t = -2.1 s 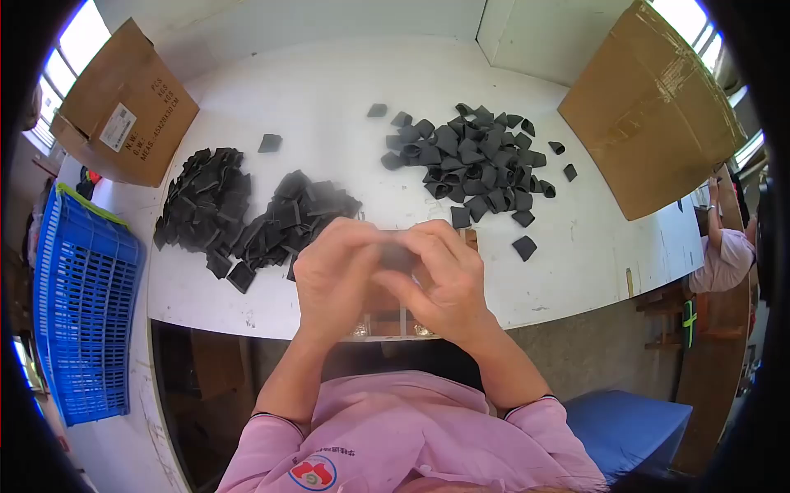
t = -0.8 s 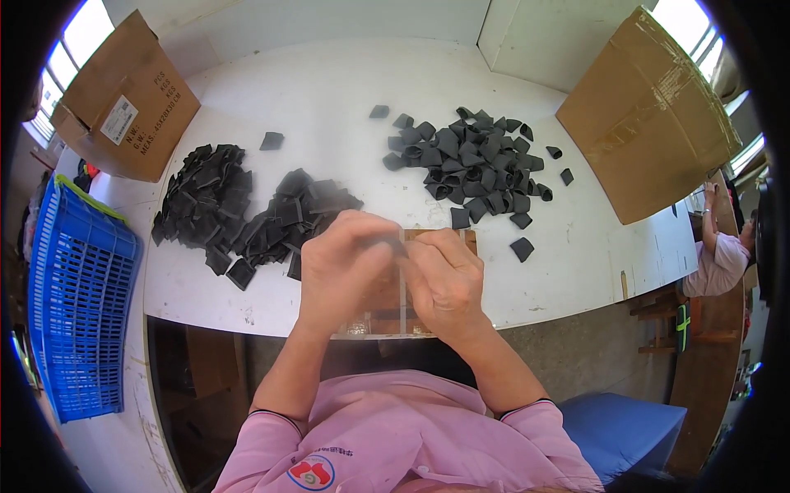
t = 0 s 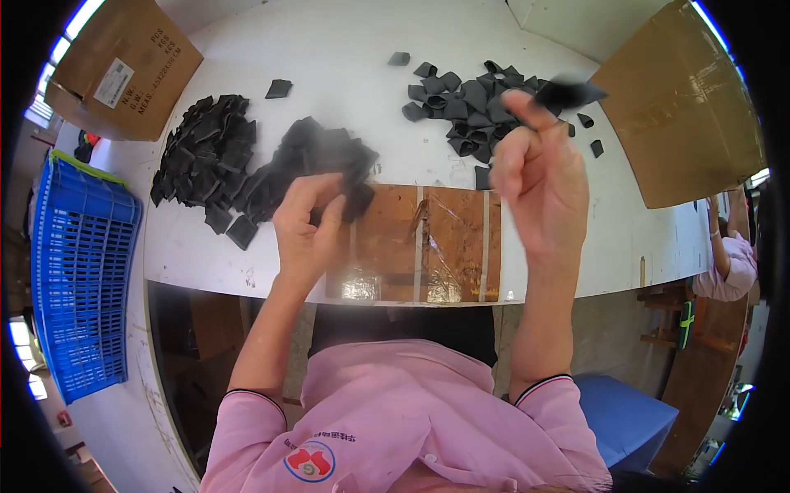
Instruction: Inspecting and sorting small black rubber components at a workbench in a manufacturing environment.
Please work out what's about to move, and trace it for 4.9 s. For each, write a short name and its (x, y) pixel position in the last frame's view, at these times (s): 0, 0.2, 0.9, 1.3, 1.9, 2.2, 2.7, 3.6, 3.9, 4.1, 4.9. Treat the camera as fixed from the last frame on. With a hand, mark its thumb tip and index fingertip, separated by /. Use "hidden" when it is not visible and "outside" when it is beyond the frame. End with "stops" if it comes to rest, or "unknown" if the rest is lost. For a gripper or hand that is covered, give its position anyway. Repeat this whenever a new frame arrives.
small black rubber sleeve: hidden hidden hidden hidden (408, 238) (410, 256) (416, 215) (396, 209) (403, 210) (410, 205) (410, 209)
left hand: (350, 204)/(352, 182) (332, 212)/(338, 193) (354, 228)/(354, 223) (365, 236)/(370, 219) (400, 250)/(399, 247) (398, 258)/(395, 238) (371, 211)/(384, 185) (358, 195)/(369, 195) (376, 208)/(382, 204) (384, 207)/(391, 199) (392, 205)/(391, 191)
right hand: (497, 141)/(472, 142) (462, 214)/(443, 222) (405, 258)/(405, 257) (412, 269)/(411, 270) (419, 250)/(420, 243) (419, 253)/(420, 249) (436, 183)/(435, 223) (400, 230)/(422, 202) (417, 217)/(424, 205) (417, 219)/(422, 207) (416, 216)/(429, 215)

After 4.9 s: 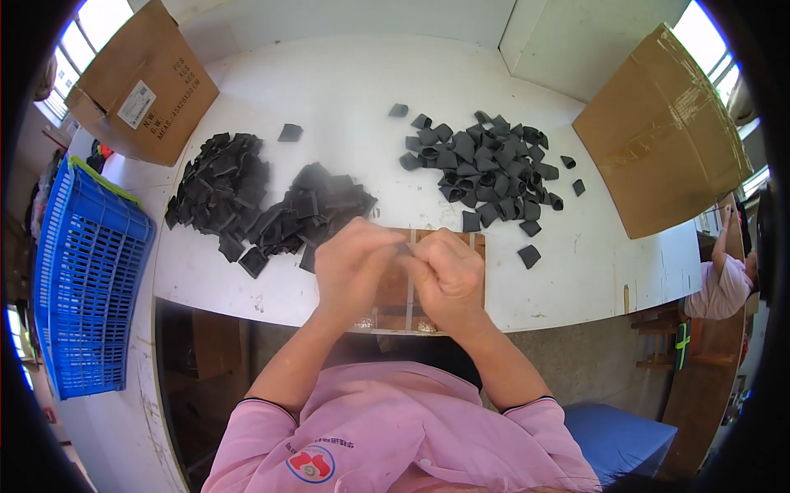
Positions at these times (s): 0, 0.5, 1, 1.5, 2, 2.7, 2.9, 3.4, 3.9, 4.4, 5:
small black rubber sleeve: (290, 132) (292, 134) (365, 280) (413, 312) (402, 287) (405, 258) (399, 262) (396, 255) (395, 258) hidden hidden
left hand: (388, 245)/(387, 234) (289, 138)/(274, 139) (356, 290)/(346, 250) (395, 305)/(396, 301) (394, 286)/(392, 285) (374, 256)/(383, 236) (383, 248)/(387, 235) (377, 252)/(382, 240) (376, 257)/(380, 249) (375, 208)/(367, 203) (358, 257)/(361, 255)
right hand: (407, 254)/(417, 254) (485, 266)/(467, 275) (393, 295)/(388, 288) (415, 286)/(406, 287) (410, 291)/(412, 283) (419, 230)/(416, 256) (404, 233)/(403, 254) (399, 275)/(411, 245) (410, 260)/(415, 257) (450, 248)/(434, 256) (393, 293)/(400, 281)

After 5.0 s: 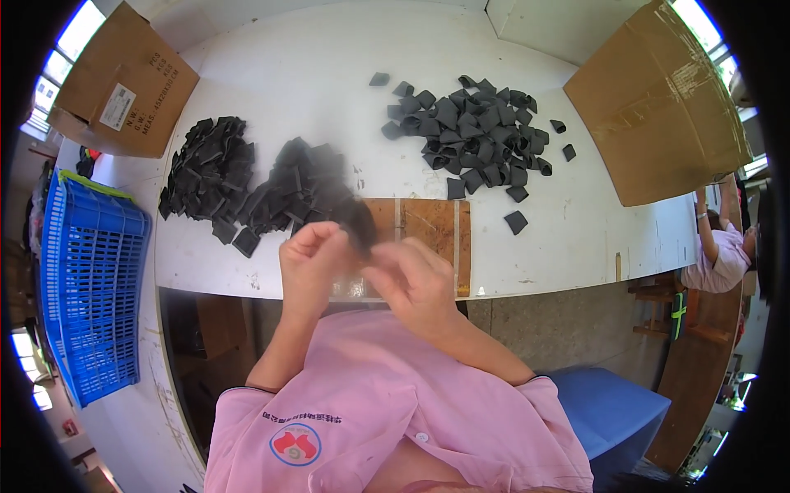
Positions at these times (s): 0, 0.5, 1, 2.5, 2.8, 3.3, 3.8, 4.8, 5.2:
small black rubber sleeve: (357, 229) (379, 246) (378, 248) (384, 237) (371, 234) (379, 219) (367, 232) (376, 240) (422, 194)
left hand: (340, 234)/(343, 232) (369, 252)/(365, 242) (367, 248)/(365, 226) (369, 224)/(361, 191) (348, 218)/(352, 217) (343, 213)/(349, 206) (340, 227)/(344, 227) (383, 243)/(375, 238) (326, 188)/(328, 175)
right hand: (373, 268)/(379, 257) (388, 265)/(392, 243) (398, 247)/(392, 238) (406, 211)/(404, 204) (376, 250)/(388, 219) (412, 234)/(411, 210) (385, 237)/(390, 230) (394, 243)/(394, 230) (429, 190)/(422, 194)

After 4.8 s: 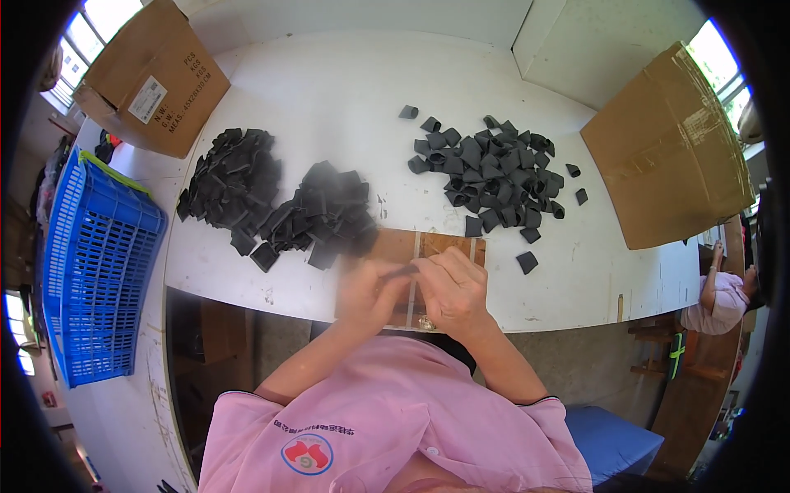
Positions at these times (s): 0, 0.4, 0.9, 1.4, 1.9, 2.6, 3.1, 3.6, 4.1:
small black rubber sleeve: (400, 271) (450, 232) hidden hidden hidden hidden hidden hidden hidden
small black rubber sleeve: hidden hidden hidden (406, 306) (422, 314) (414, 283) (406, 274) (416, 263) (390, 261)
left hand: (406, 275)/(398, 269) (352, 215)/(355, 203) (348, 196)/(348, 188) (383, 307)/(398, 290) (407, 302)/(406, 299) (401, 283)/(398, 273) (379, 269)/(391, 248) (408, 270)/(407, 240) (366, 257)/(372, 249)
right hand: (418, 275)/(419, 264) (457, 230)/(449, 233) (435, 282)/(429, 284) (421, 287)/(413, 283) (424, 290)/(420, 277) (422, 279)/(422, 274) (423, 252)/(420, 278) (412, 278)/(432, 244) (411, 269)/(413, 260)

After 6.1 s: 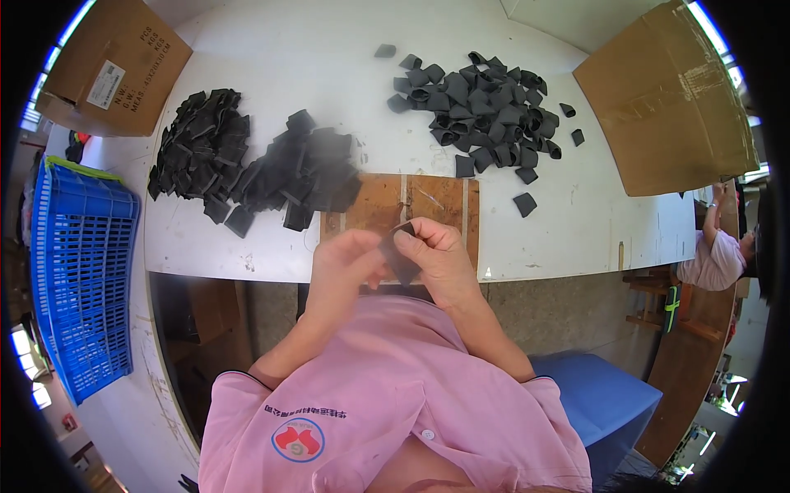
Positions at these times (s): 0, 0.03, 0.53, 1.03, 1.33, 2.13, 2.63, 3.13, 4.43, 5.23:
small black rubber sleeve: (399, 254) (399, 254) (401, 225) (393, 245) (389, 218) (371, 204) (382, 212) hidden hidden hidden
small black rubber sleeve: hidden hidden hidden hidden hidden hidden hidden hidden (405, 261) (399, 242)
left hand: (382, 248)/(383, 247) (381, 249)/(383, 247) (386, 237)/(384, 231) (375, 237)/(377, 224) (356, 212)/(368, 192) (335, 197)/(343, 199) (350, 203)/(350, 202) (293, 113)/(285, 115) (392, 257)/(389, 257) (383, 234)/(387, 220)
right hand: (397, 236)/(392, 241) (396, 237)/(391, 241) (399, 242)/(404, 233) (409, 235)/(404, 243) (408, 187)/(408, 216) (387, 222)/(403, 199) (395, 220)/(402, 206) (417, 229)/(407, 240) (412, 239)/(418, 212) (419, 233)/(406, 234)

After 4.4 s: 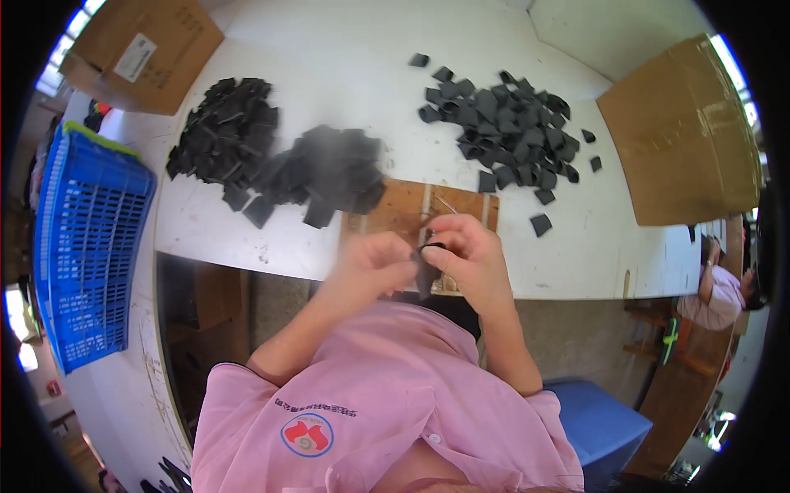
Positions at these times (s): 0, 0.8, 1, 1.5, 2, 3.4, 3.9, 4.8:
small black rubber sleeve: (426, 269) (423, 249) (428, 233) (424, 224) (404, 208) (475, 188) hidden hidden
left hand: (414, 263)/(411, 263) (408, 239)/(414, 226) (400, 229)/(412, 206) (413, 218)/(408, 176) (371, 197)/(375, 199) (371, 164)/(378, 150) (354, 155)/(351, 152) (407, 245)/(407, 233)
right hand: (435, 247)/(443, 222) (444, 242)/(430, 242) (444, 223)/(437, 238) (442, 217)/(450, 204) (423, 227)/(440, 203) (477, 177)/(468, 178) (449, 238)/(439, 242) (431, 245)/(426, 240)

